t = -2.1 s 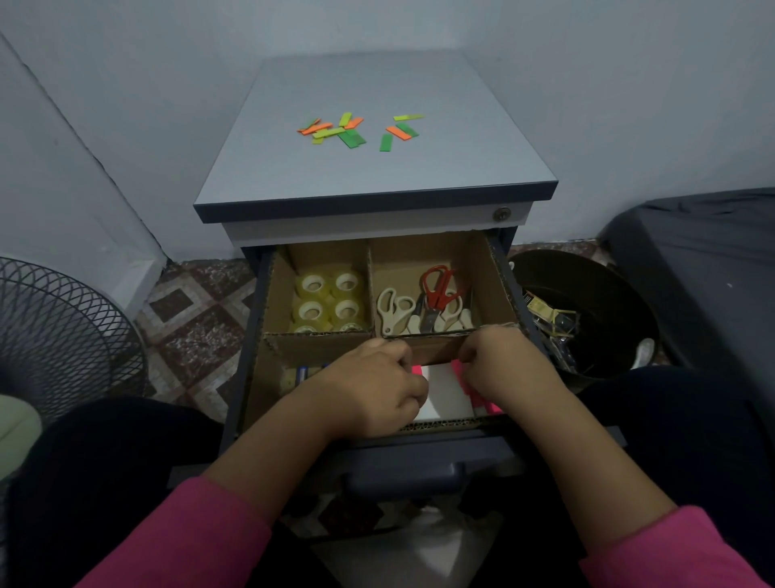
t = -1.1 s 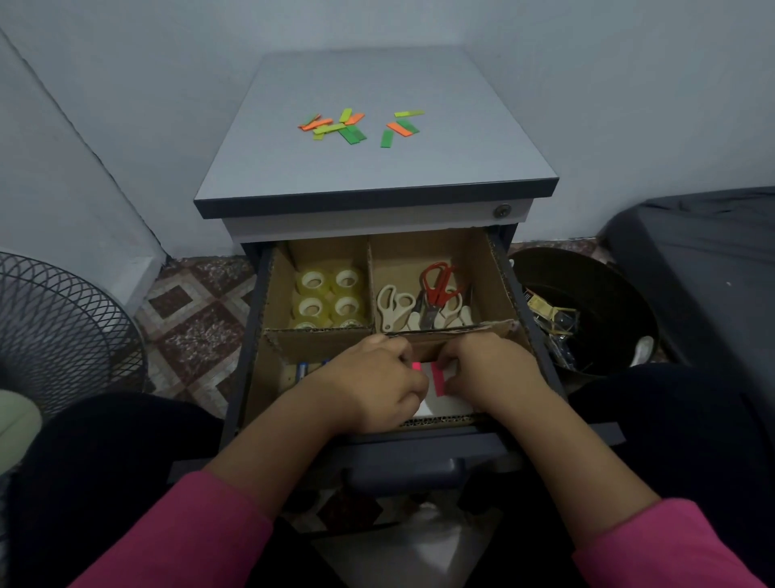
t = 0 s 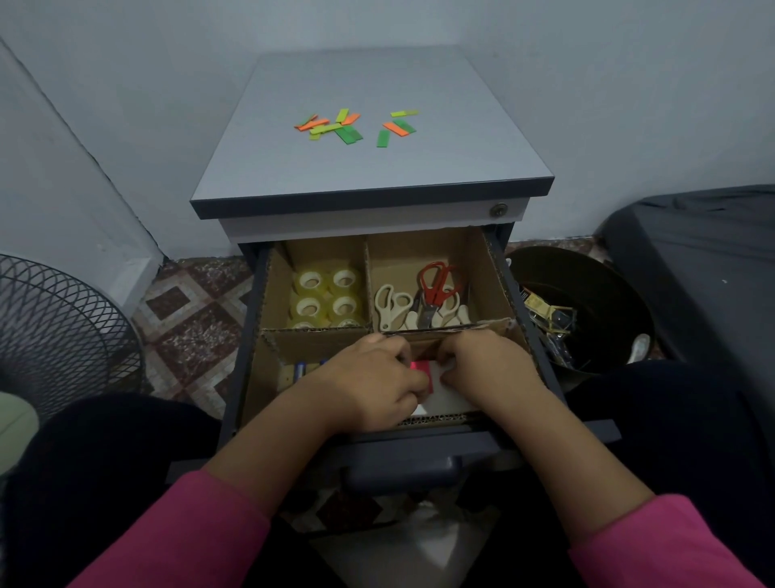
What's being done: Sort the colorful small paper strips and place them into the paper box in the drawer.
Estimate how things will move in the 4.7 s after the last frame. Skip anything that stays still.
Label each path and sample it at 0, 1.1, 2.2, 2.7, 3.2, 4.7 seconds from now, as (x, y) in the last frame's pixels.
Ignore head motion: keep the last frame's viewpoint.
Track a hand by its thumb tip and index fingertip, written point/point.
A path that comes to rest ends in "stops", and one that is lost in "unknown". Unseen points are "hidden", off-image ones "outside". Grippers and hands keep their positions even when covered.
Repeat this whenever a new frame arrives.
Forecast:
left hand: (419, 389)/(427, 391) (420, 387)/(430, 391) (420, 389)/(428, 393) (396, 337)/(416, 353) (378, 317)/(402, 328) (386, 324)/(407, 336)
right hand: (448, 367)/(436, 359) (461, 365)/(453, 365) (435, 374)/(423, 362) (489, 361)/(483, 363) (485, 363)/(481, 365) (427, 375)/(429, 373)

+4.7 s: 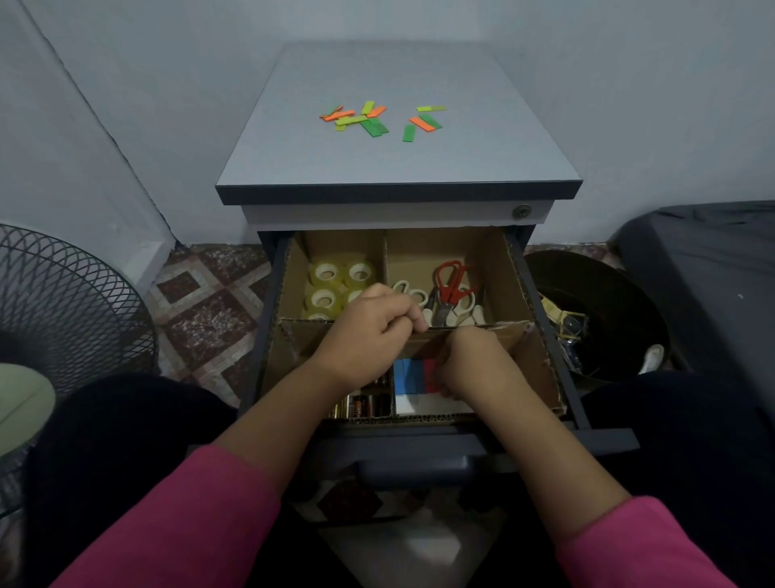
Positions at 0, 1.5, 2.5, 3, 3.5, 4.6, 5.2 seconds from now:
pink paper strip: hidden hidden hidden (469, 386) (447, 378) stops
left hand: (405, 320)/(426, 333) (432, 367)/(431, 373) (420, 355)/(421, 365) (431, 367)/(437, 373) (432, 366)/(439, 374) (437, 364)/(439, 371) (436, 361)/(440, 368)
right hand: (441, 372)/(442, 371) (427, 371)/(423, 364) (495, 368)/(491, 367) (475, 378)/(455, 369) (449, 367)/(433, 365) (437, 378)/(432, 367) (476, 360)/(467, 360)

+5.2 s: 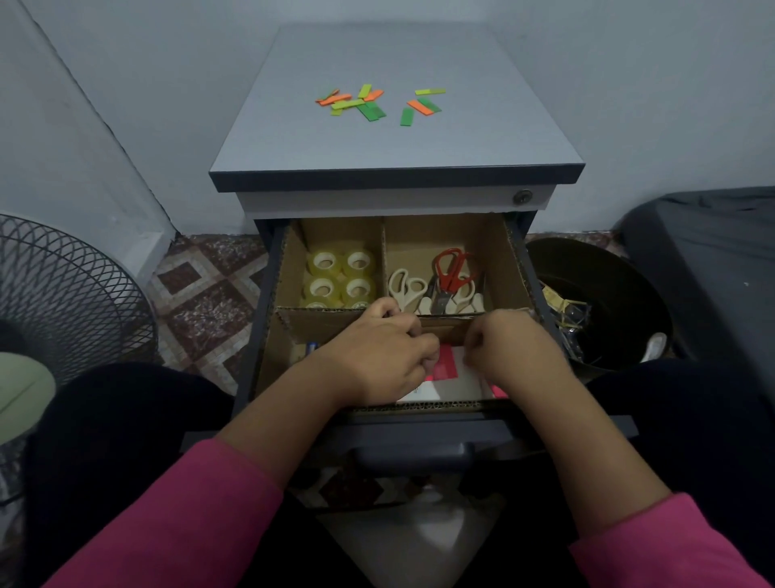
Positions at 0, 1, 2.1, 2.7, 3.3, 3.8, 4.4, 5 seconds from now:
pink paper strip: hidden hidden hidden hidden hidden (463, 370) (446, 367) (445, 363)
left hand: (434, 349)/(439, 356) (428, 348)/(431, 355) (436, 358)/(442, 360) (410, 314)/(429, 323) (412, 319)/(429, 328) (416, 329)/(427, 341) (435, 358)/(436, 363) (437, 358)/(436, 368)
right hand: (476, 348)/(466, 349) (464, 349)/(456, 348) (455, 360)/(441, 352) (500, 366)/(494, 352) (493, 355)/(487, 354) (471, 358)/(460, 358) (453, 357)/(434, 347) (435, 367)/(431, 356)

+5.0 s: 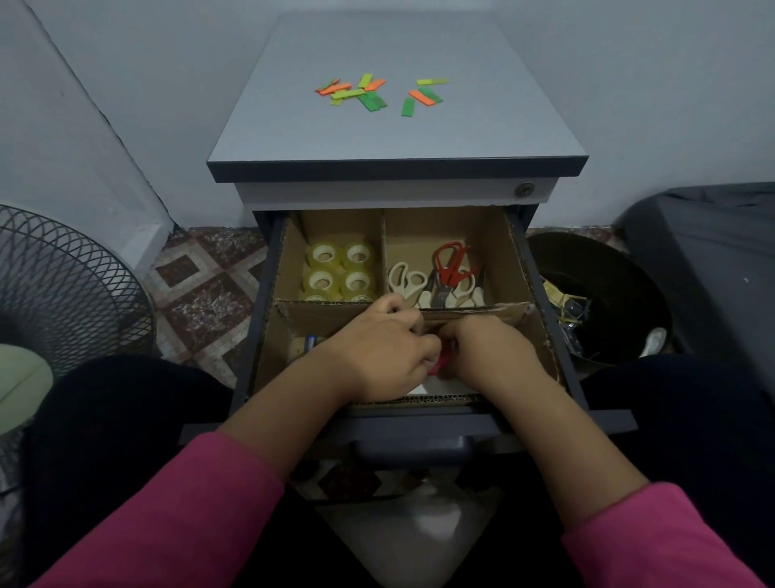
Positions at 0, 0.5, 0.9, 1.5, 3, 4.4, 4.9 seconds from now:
left hand: (436, 351)/(435, 361) (438, 351)/(438, 358) (431, 350)/(435, 351) (433, 350)/(437, 349) (424, 349)/(430, 351) (419, 311)/(438, 321) (382, 148)/(404, 145)
right hand: (434, 361)/(430, 349) (432, 359)/(431, 351) (454, 358)/(438, 337) (448, 355)/(432, 341) (457, 359)/(446, 347) (447, 316)/(445, 321) (435, 147)/(427, 151)

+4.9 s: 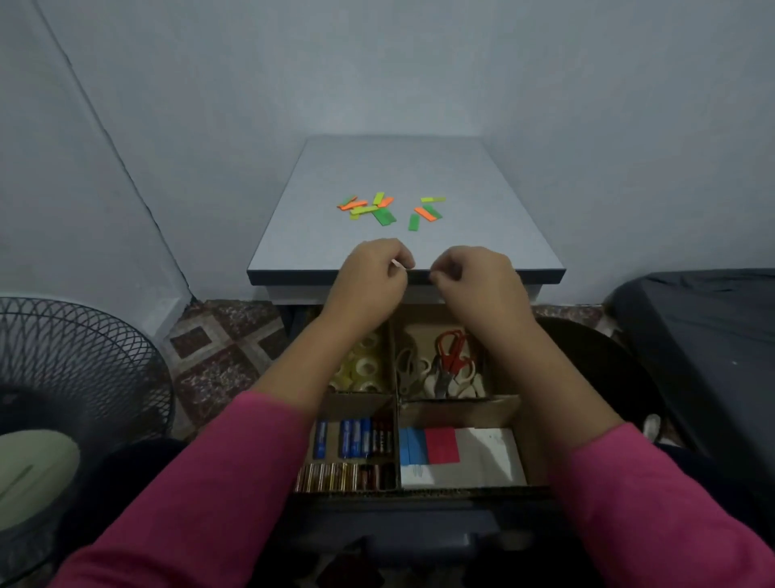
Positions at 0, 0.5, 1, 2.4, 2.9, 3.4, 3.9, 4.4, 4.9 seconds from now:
green paper strip: (432, 211) (432, 211) (432, 211) (434, 209) (411, 205) (413, 206) (415, 208) (418, 209) (404, 224)
green paper strip: (381, 218) (381, 218) (393, 232) (395, 233) (395, 233) (395, 234) (390, 231) (412, 220) (401, 226)
green paper strip: (349, 200) (349, 200) hidden (357, 199) (357, 185) (366, 195) (375, 206) (384, 217) (383, 216)
left hand: (393, 265)/(412, 263) (368, 220)/(381, 223) (370, 216)/(389, 215) (334, 202)/(336, 203) (342, 192)/(346, 189) (387, 214)/(376, 220) (371, 214)/(376, 217) stops
right hand: (437, 267)/(431, 267) (423, 221)/(427, 228) (434, 219)/(424, 222) (446, 206)/(444, 202) (420, 203)/(414, 202) (401, 217)/(408, 223) (402, 220)/(406, 224) (415, 214)/(416, 211) (402, 227)/(403, 220)

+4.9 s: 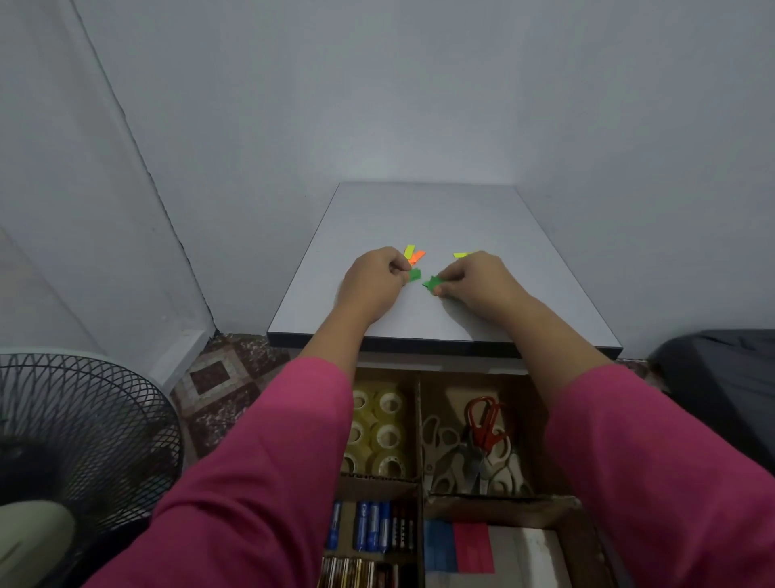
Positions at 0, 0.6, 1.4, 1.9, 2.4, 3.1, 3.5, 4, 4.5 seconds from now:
green paper strip: (432, 284) (455, 324) (535, 565) outside stops
green paper strip: (436, 281) (460, 316) (536, 555) hidden hidden hidden hidden hidden hidden
green paper strip: (432, 282) (453, 318) hidden hidden hidden hidden hidden hidden hidden
green paper strip: (414, 274) (429, 303) (452, 445) (535, 562) hidden hidden hidden hidden hidden
green paper strip: (414, 274) (428, 301) (452, 450) (538, 569) hidden hidden hidden hidden hidden
left hand: (404, 272)/(409, 270) (418, 300)/(423, 294) (438, 458)/(444, 445) (524, 547)/(540, 547) (507, 542)/(530, 548) (461, 542)/(495, 535) (463, 541)/(494, 536) (460, 539)/(483, 535) (463, 538)/(503, 531)
right hand: (434, 287)/(435, 278) (453, 330)/(457, 313) (547, 546)/(546, 537) (575, 506)/(574, 522) (552, 535)/(552, 534) (547, 544)/(541, 544) (549, 543)/(539, 544) (546, 542)/(530, 542) (523, 530)/(514, 529)

